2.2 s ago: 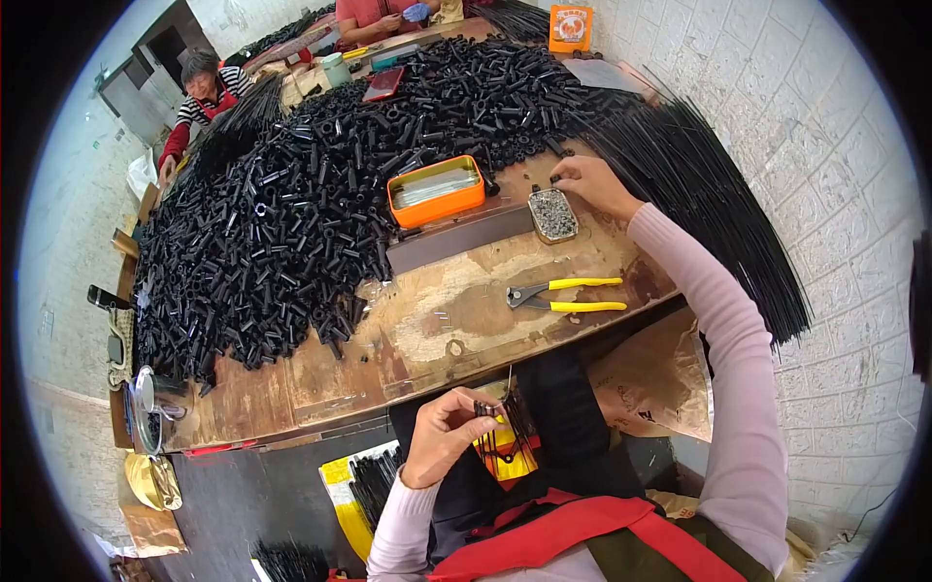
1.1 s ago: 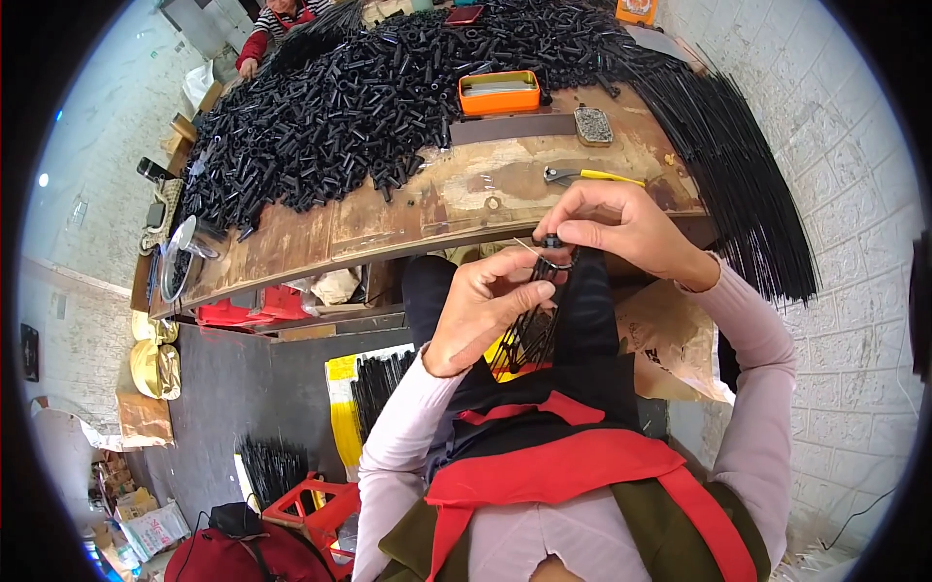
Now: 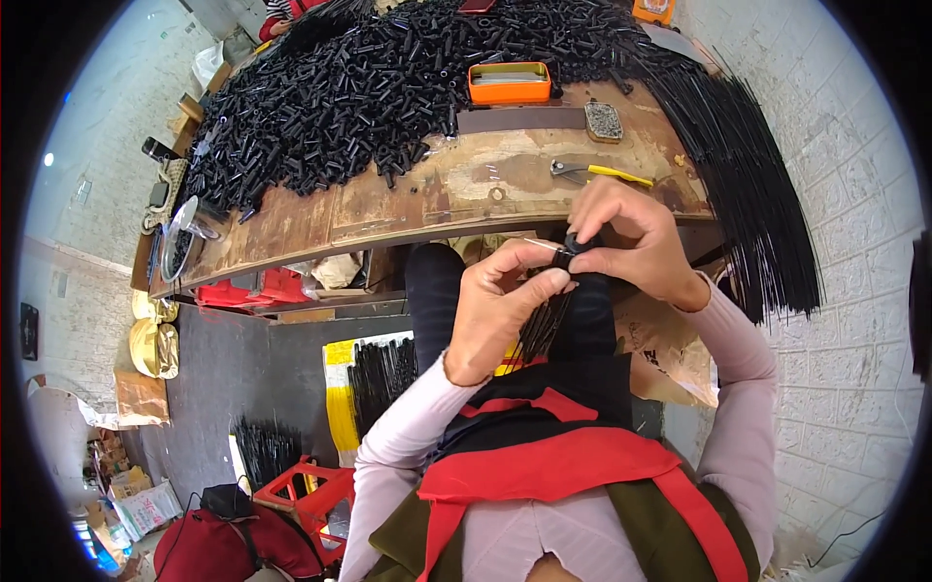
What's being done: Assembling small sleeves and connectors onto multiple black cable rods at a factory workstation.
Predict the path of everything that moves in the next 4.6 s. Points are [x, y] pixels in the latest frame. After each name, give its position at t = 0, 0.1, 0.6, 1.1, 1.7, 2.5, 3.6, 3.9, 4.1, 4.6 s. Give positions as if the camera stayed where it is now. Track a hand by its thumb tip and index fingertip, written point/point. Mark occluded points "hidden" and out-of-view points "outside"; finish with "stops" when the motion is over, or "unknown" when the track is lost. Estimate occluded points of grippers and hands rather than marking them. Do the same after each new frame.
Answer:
bundle of black rods tied with wire: [545, 310] [553, 306] [595, 301] [539, 287] [476, 284] [468, 292] [488, 275] [480, 306] [474, 321] [469, 334]
black plastic sleeve connector: [575, 243] [584, 247] [613, 252] [512, 218] [444, 222] [431, 225] [471, 228] [465, 254] [455, 268] [469, 305]
yellow-handled pliers: [594, 173] [594, 173] [594, 173] [594, 173] [594, 173] [594, 173] [595, 214] [555, 260] [542, 267] [555, 298]
left hand: [557, 271]/[559, 261] [562, 269]/[568, 253] [596, 263]/[599, 255] [542, 240]/[510, 201] [460, 245]/[461, 212] [451, 234]/[447, 209] [508, 234]/[502, 223] [490, 261]/[496, 221] [483, 280]/[493, 233] [501, 322]/[507, 271]
right hand: [574, 273]/[588, 245] [586, 273]/[601, 246] [622, 272]/[630, 248] [533, 279]/[532, 263] [471, 293]/[476, 286] [466, 300]/[474, 297] [582, 229]/[568, 230] [574, 264]/[543, 217] [567, 269]/[528, 225] [580, 303]/[555, 262]

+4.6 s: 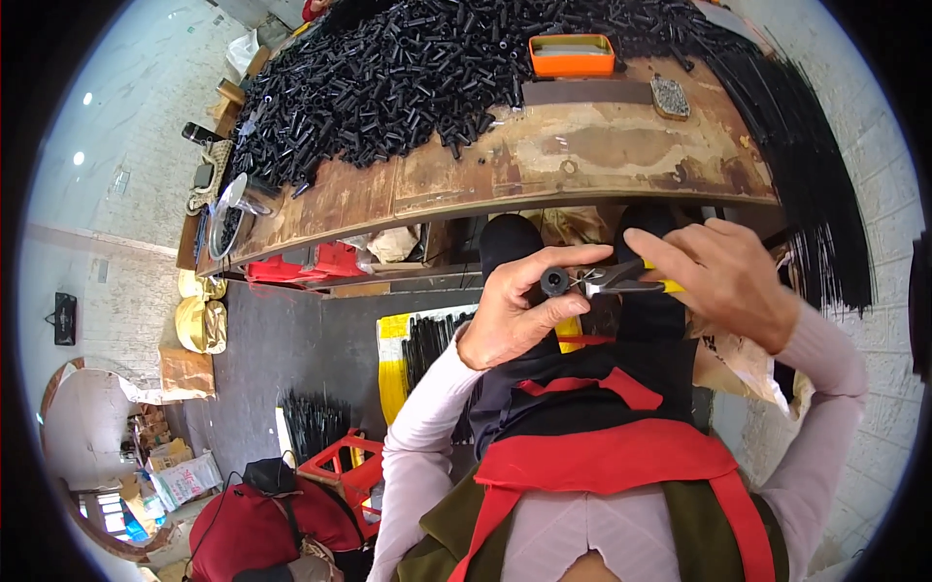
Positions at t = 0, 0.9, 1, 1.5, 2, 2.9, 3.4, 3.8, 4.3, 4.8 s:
bundle of black rods tied with wire: [553, 311] [573, 302] [570, 307] [559, 315] [576, 307] [568, 268] [577, 243] [578, 264] [579, 316] [582, 329]
black plastic sleeve connector: [555, 281] [569, 256] [567, 264] [557, 274] [571, 264] [530, 211] [558, 201] [569, 223] [589, 237] [592, 252]
yellow-handled pliers: [641, 278] [643, 277] [639, 295] [631, 313] [634, 291] [676, 135] [666, 98] [688, 98] [660, 201] [658, 213]
left hand: [589, 300]/[593, 248] [605, 277]/[615, 240] [601, 289]/[614, 246] [589, 295]/[601, 244] [594, 283]/[601, 239] [551, 211]/[561, 203] [575, 199]/[580, 202] [569, 218]/[582, 192] [584, 241]/[609, 204] [592, 261]/[616, 217]
right hand: [660, 285]/[641, 240] [676, 297]/[668, 250] [670, 340]/[656, 294] [656, 361]/[629, 327] [645, 306]/[639, 280] [680, 144]/[683, 137] [671, 102]/[674, 97] [668, 93]/[666, 100] [625, 235]/[613, 229] [622, 255]/[613, 253]

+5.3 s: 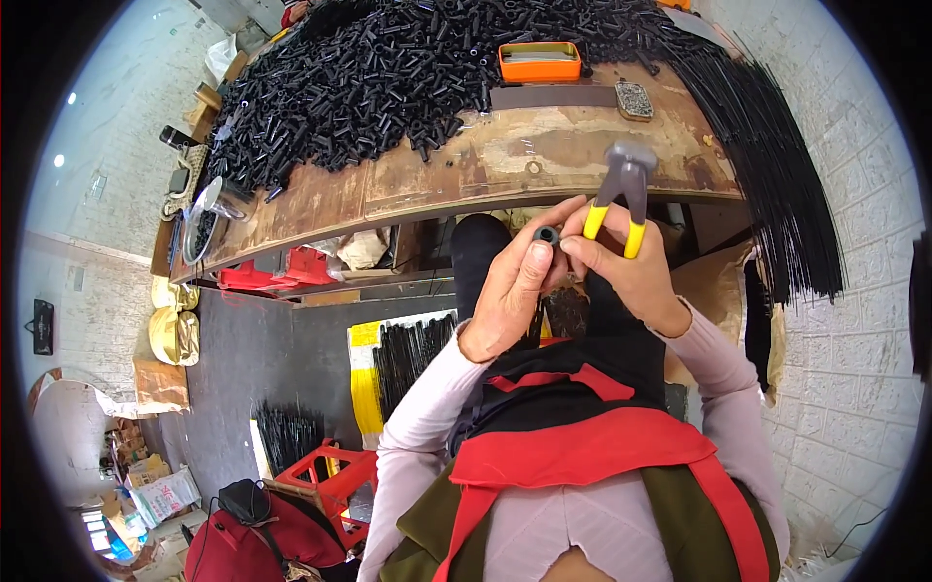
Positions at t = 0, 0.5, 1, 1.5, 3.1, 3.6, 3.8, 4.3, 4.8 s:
yellow-handled pliers: [619, 208] [614, 271] [618, 276] [640, 277] [647, 154] stops
left hand: [548, 242]/[571, 206] [532, 237]/[562, 251] [533, 253]/[555, 266] [562, 254]/[577, 270] [466, 267]/[473, 253] [504, 299]/[515, 285] [503, 306]/[514, 293] [503, 318]/[515, 304] [515, 320]/[525, 306]
right hand: [571, 241]/[567, 238] [617, 293]/[605, 282] [616, 299]/[639, 314] [641, 306]/[627, 297] [754, 165]/[759, 165] [747, 162]/[758, 164] [771, 151]/[775, 151] [763, 151]/[769, 152] [751, 156]/[755, 165]

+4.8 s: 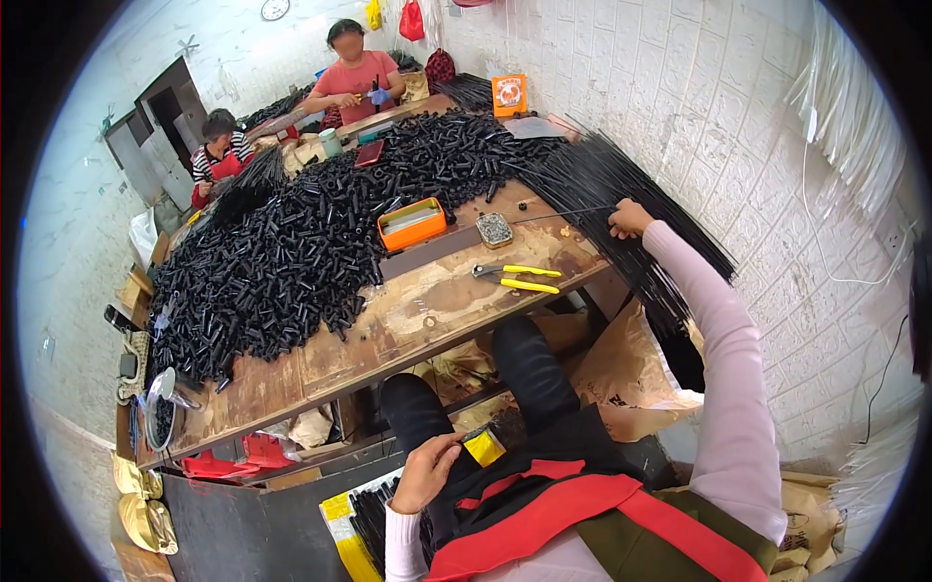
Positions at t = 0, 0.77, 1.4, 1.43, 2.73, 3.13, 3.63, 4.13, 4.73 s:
bundle of long black rods: [609, 212] [603, 173] [529, 105] [512, 102] [384, 268] [412, 269] [418, 332] [404, 344] [307, 393]
left hand: [455, 450]/[460, 436] [472, 450]/[475, 435] [471, 379]/[478, 358] [461, 354]/[468, 333] [390, 284]/[408, 285] [418, 295]/[437, 285] [425, 360]/[449, 340] [422, 368]/[438, 355] [313, 389]/[327, 379]
right hand: [604, 221]/[611, 226] [604, 179]/[610, 185] [529, 99]/[534, 117] [513, 98]/[514, 119] [367, 229]/[374, 258] [414, 87]/[399, 105] [400, 260]/[388, 256] [394, 315]/[394, 298] [498, 220]/[505, 280]

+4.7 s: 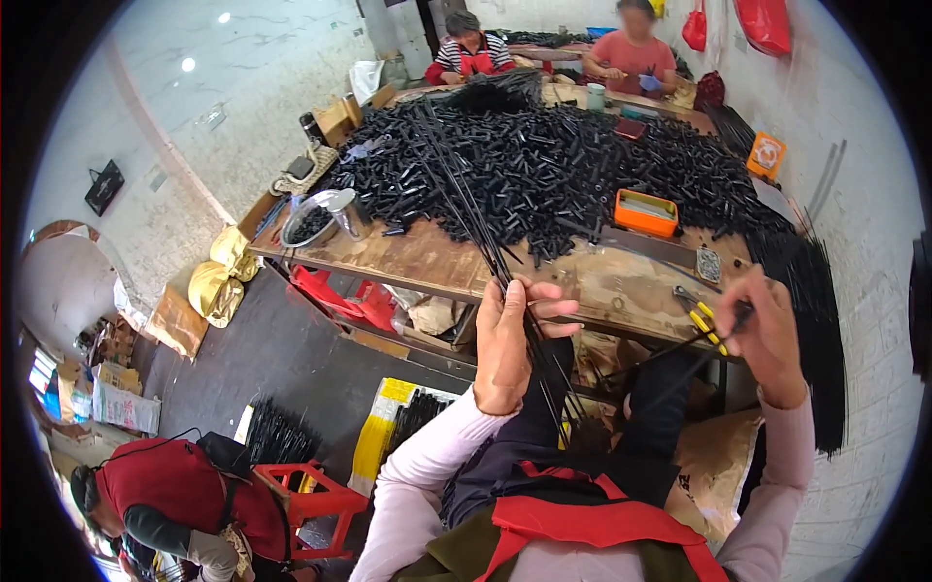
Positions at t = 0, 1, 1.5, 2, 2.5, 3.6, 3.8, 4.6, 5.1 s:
bundle of long black rods: [504, 284] [630, 268] [648, 295] [661, 296] [657, 292] [622, 294] [629, 286] [646, 244] [634, 282]
left hand: [514, 285]/[529, 285] [641, 242]/[660, 251] [647, 298]/[663, 304] [654, 281]/[676, 297] [654, 272]/[674, 285] [609, 292]/[618, 291] [634, 263]/[641, 259] [653, 281]/[663, 242] [646, 254]/[653, 242]
right hand: [753, 263]/[727, 313] [642, 140]/[619, 141] [666, 180]/[637, 171] [673, 191]/[643, 190] [672, 212]/[641, 206] [608, 313]/[601, 306] [606, 321]/[600, 316] [650, 204]/[650, 203] [694, 271]/[671, 236]

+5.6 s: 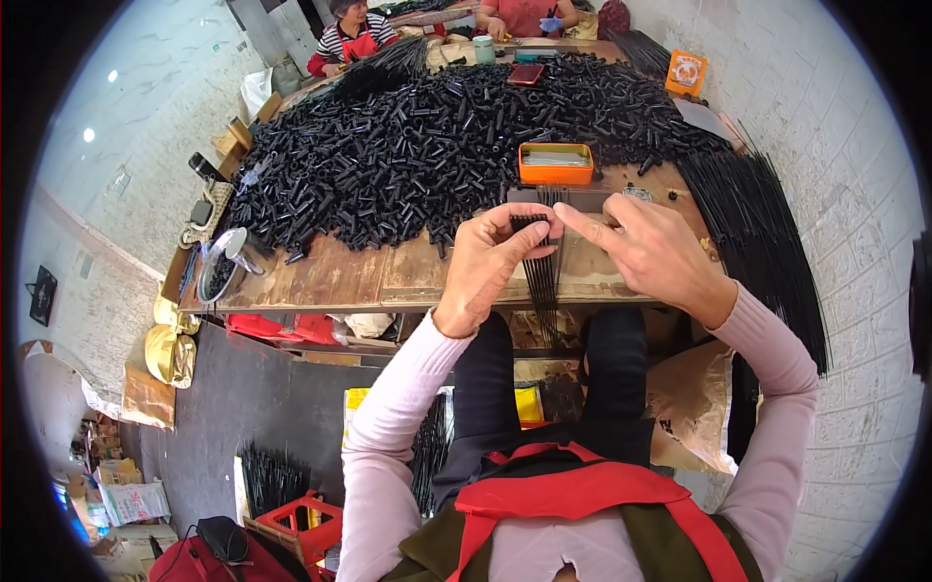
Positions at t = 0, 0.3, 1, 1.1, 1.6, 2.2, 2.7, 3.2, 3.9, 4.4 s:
thin silver wire: [562, 214] [566, 211] [560, 231] [561, 229] [566, 227] [528, 226] [542, 298] [559, 333] [560, 328] [560, 325]
left hand: [543, 227]/[552, 212] [542, 225]/[551, 209] [544, 248]/[557, 226] [548, 246]/[558, 224] [546, 245]/[556, 220] [549, 293]/[545, 259] [556, 321]/[573, 263] [560, 308]/[570, 269] unknown
right hand: [617, 239]/[563, 209] [617, 240]/[583, 205] [596, 250]/[577, 229] [596, 252]/[576, 230] [622, 247]/[598, 216] [601, 232]/[581, 207] [571, 163]/[572, 164] [566, 155]/[567, 153] [592, 200]/[573, 188] [577, 189]/[568, 185]

